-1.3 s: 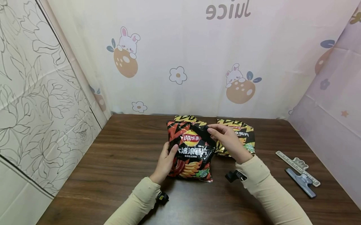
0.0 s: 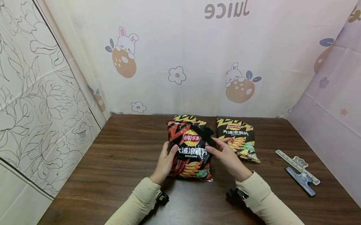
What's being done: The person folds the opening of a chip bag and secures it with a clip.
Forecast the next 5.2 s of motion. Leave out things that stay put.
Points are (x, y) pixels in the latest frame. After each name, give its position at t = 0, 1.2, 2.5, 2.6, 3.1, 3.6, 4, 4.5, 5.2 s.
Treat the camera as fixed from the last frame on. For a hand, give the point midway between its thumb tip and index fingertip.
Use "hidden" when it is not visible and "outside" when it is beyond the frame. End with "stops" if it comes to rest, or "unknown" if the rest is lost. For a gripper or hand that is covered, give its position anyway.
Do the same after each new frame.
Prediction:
red and black chip bag with black clip: (190, 150) (188, 149) (171, 146) (169, 145) (163, 144) (157, 141) (154, 140) (151, 139) (147, 136)
left hand: (182, 143) (179, 141) (161, 139) (159, 139) (154, 142) (151, 142) (147, 142) (144, 140) (140, 136)
right hand: (212, 143) (202, 151) (186, 148) (184, 147) (177, 146) (172, 142) (168, 139) (164, 140) (163, 138)

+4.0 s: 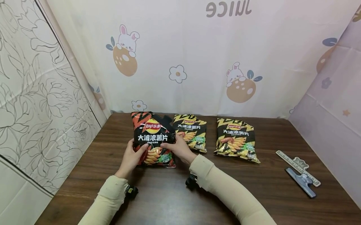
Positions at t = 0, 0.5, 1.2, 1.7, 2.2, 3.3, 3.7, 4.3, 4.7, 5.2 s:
red and black chip bag with black clip: (153, 139) (150, 138) (147, 135) (147, 132) stops
left hand: (147, 141) (144, 139) (140, 135) (139, 131) (139, 130) (139, 129) (139, 130) (140, 128) (148, 127) (162, 130)
right hand: (168, 138) (164, 139) (163, 138) (163, 136) (162, 136) (163, 133) (163, 132) (164, 131) (165, 129) (176, 128)

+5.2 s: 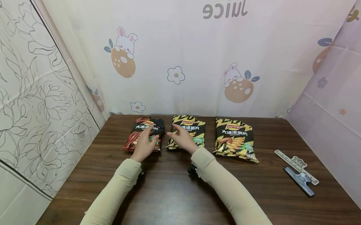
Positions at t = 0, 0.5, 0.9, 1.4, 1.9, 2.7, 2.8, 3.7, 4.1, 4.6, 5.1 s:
left hand: (161, 131) (172, 133) (178, 135) (180, 132) (180, 132) (183, 133) (182, 133) (181, 133) stops
right hand: (175, 128) (191, 128) (205, 131) (211, 133) stops

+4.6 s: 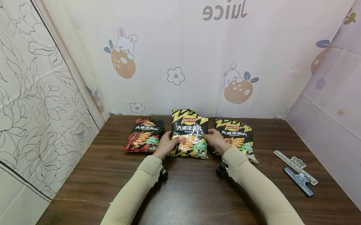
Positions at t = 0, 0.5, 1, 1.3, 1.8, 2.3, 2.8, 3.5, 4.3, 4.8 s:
yellow and black chip bag: (190, 134) (189, 134) (190, 135) (190, 136) (191, 138) (191, 139) (191, 139) (191, 141) (190, 142) (189, 143)
left hand: (180, 133) (179, 134) (179, 135) (179, 135) (180, 138) (181, 140) stops
right hand: (211, 133) (211, 133) (212, 135) (213, 136) (214, 137) (215, 139) (217, 134) (217, 127) (217, 129) (216, 131)

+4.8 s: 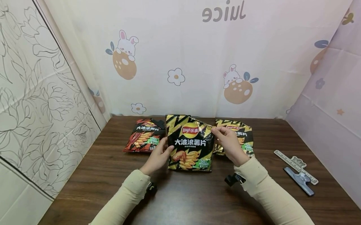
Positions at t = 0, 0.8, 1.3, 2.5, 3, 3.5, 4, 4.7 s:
left hand: (179, 142) (171, 124) (174, 112) (201, 122) (201, 120) stops

